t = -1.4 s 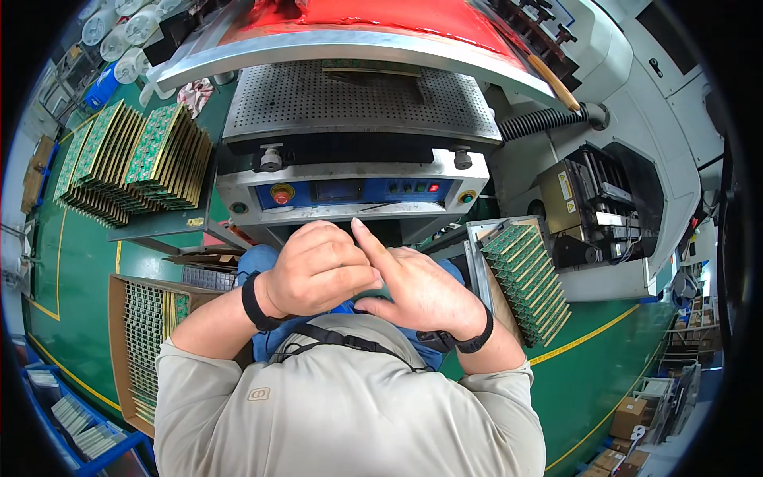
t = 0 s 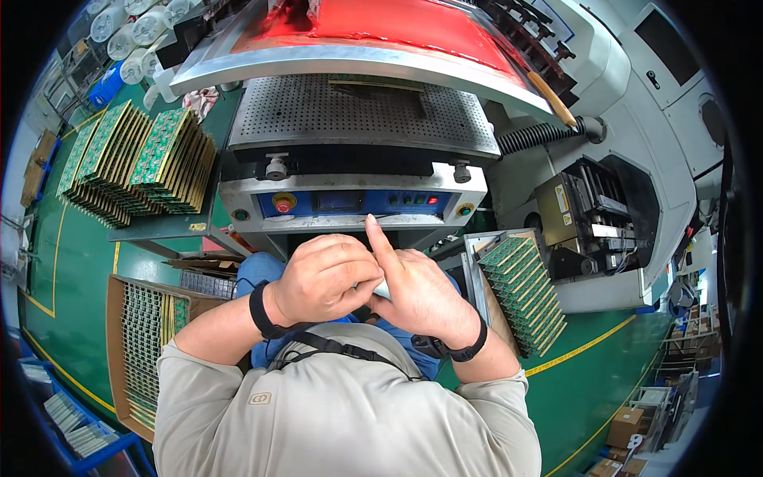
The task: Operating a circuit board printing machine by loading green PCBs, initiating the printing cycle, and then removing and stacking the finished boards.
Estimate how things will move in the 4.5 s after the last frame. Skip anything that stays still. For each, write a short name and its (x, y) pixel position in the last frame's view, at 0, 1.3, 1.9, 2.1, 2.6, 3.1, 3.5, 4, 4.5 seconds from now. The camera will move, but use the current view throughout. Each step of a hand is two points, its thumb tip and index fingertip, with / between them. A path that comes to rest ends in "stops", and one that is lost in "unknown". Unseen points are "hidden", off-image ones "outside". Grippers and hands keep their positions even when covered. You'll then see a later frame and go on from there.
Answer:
left hand: (374, 277)/(378, 271) (368, 263)/(372, 259) (368, 264)/(370, 257) (371, 266)/(373, 260) (373, 263)/(377, 257) (371, 265)/(374, 259) (373, 268)/(374, 259) (374, 263)/(375, 255) (376, 262)/(377, 257)
right hand: (370, 296)/(372, 215) (377, 275)/(378, 214) (381, 274)/(376, 212) (379, 273)/(376, 211) (379, 274)/(377, 211) (381, 273)/(377, 213) (383, 265)/(381, 207) (374, 277)/(375, 207) (383, 267)/(379, 205)

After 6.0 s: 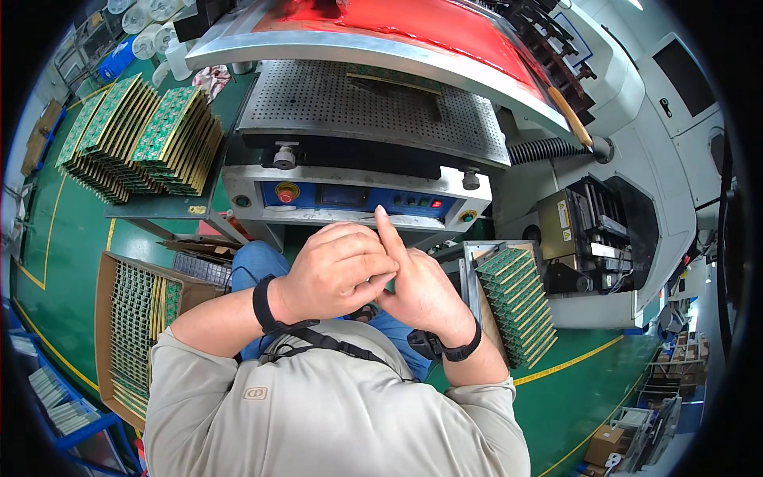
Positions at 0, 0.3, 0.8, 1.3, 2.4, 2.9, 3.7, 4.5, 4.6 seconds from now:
green circuit board panel: (395, 76) (395, 76) (395, 76) (395, 76) hidden hidden hidden (520, 166) (495, 176)
green circuit board panel: (162, 124) (162, 124) (162, 124) (162, 124) (162, 124) (162, 124) (171, 121) (208, 115) (236, 112)
left hand: (385, 272)/(390, 264) (382, 274)/(391, 266) (380, 272)/(387, 265) (378, 260)/(382, 255) (340, 254)/(329, 250) (238, 197)/(229, 202) (174, 148)/(152, 142) (184, 154)/(169, 113) (203, 155)/(194, 106)
right hand: (374, 284)/(383, 204) (375, 284)/(384, 205) (375, 280)/(381, 203) (380, 269)/(385, 199) (397, 240)/(404, 199) (452, 97)/(458, 87) (446, 91)/(448, 82) (541, 177)/(538, 177) (522, 181)/(518, 182)

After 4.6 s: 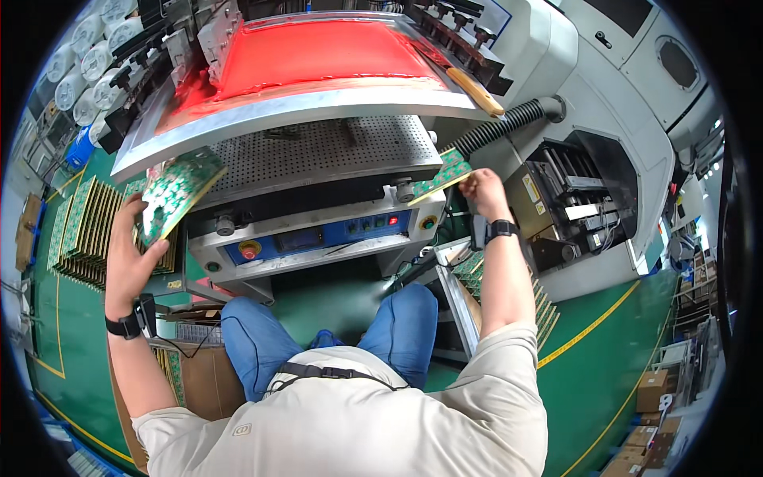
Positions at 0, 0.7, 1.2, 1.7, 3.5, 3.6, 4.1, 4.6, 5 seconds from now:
green circuit board panel: (439, 176) (418, 188) (418, 188) (418, 188) (418, 188) (418, 188) (418, 188) (451, 187) (582, 199)
green circuit board panel: (178, 193) hidden hidden hidden (309, 132) (309, 132) hidden hidden hidden
right hand: (473, 171)/(470, 173) (372, 136)/(383, 116) (344, 144)/(360, 126) (345, 142)/(357, 124) (413, 235)/(429, 225) (413, 235)/(428, 224) (411, 210)/(402, 209) (440, 208)/(436, 210) (571, 220)/(567, 220)

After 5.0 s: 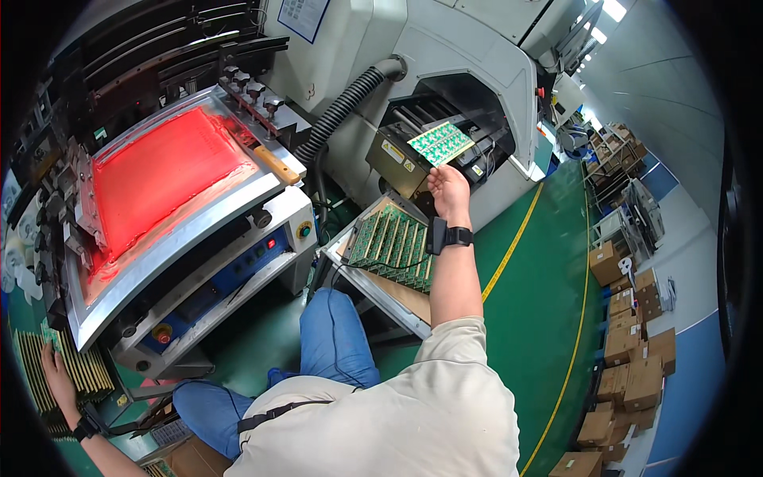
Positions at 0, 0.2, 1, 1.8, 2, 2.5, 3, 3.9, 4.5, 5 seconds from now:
left hand: (53, 353)/(46, 343) (53, 353)/(47, 343) (54, 353)/(47, 342) (48, 349)/(39, 344) (54, 359)/(43, 355) (77, 376)/(57, 373) (76, 373)/(57, 371) (74, 375)/(55, 371) (61, 335)/(42, 330) (63, 334)/(47, 332)
right hand: (441, 165)/(438, 167) (438, 169)/(435, 171) (445, 161)/(439, 160) (325, 206)/(317, 205) (319, 215)/(310, 216) (342, 200)/(335, 198) outside (223, 418)/(218, 413) (202, 315)/(195, 305) (220, 202)/(221, 180)

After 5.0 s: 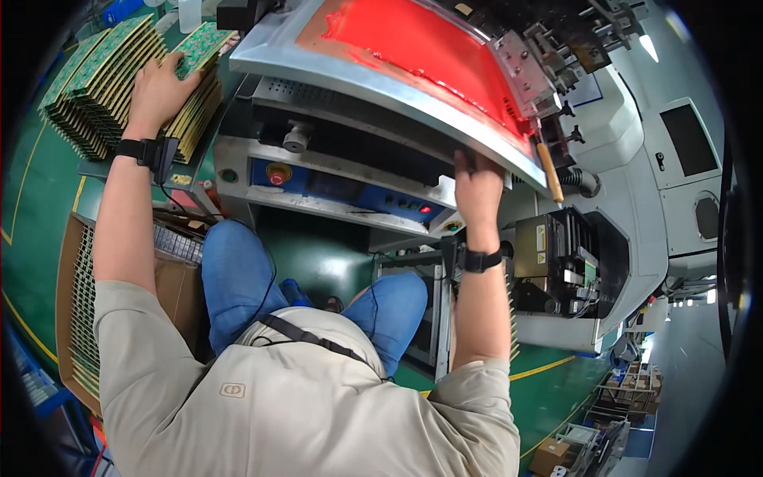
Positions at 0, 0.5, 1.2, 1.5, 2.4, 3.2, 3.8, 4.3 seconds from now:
green circuit board panel: hidden hidden hidden hidden (514, 181) (488, 191) (472, 198) (472, 198)
green circuit board panel: (197, 51) (200, 49) (196, 54) (190, 55) (183, 59) hidden hidden hidden
left hand: (192, 72)/(176, 54) (193, 72)/(176, 55) (186, 77)/(172, 61) (171, 72)/(161, 56) (178, 74)/(165, 57) (318, 60)/(325, 27) unknown
right hand: (458, 153)/(470, 141) (462, 117)/(472, 102) (462, 100)/(466, 95) (443, 91)/(452, 74) (524, 194)/(519, 199) (462, 128)/(481, 115) (439, 117)/(462, 107) (440, 118)/(459, 108)

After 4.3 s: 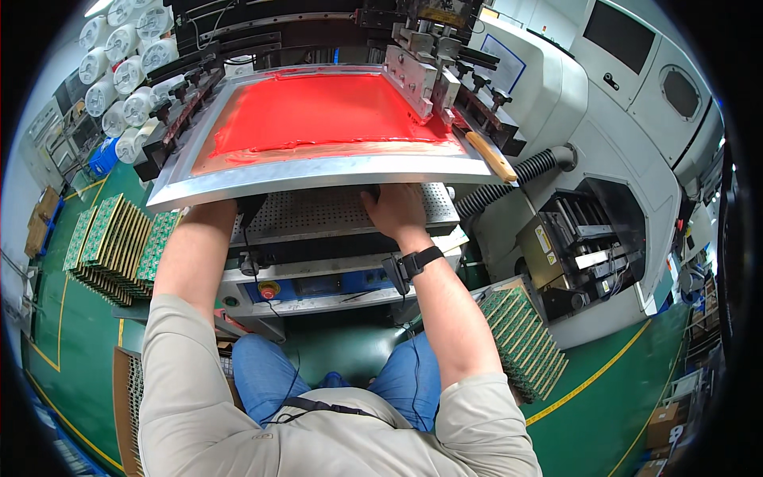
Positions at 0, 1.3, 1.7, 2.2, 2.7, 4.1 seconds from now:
right hand: (365, 193)/(381, 173) (366, 193)/(380, 176) (368, 193)/(381, 177) (383, 202)/(390, 182) (399, 308)/(399, 302) (425, 269)/(425, 265)

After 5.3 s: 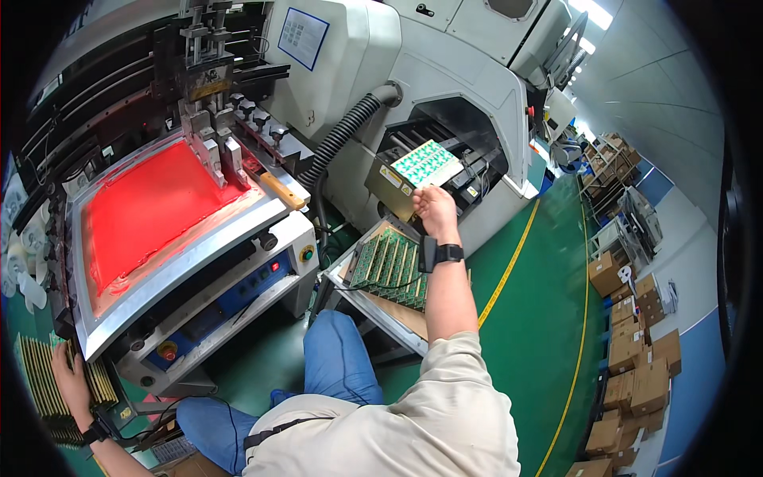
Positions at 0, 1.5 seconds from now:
green circuit board panel: (427, 165) (445, 165)
right hand: (424, 186)/(420, 188) (416, 177)/(421, 172)

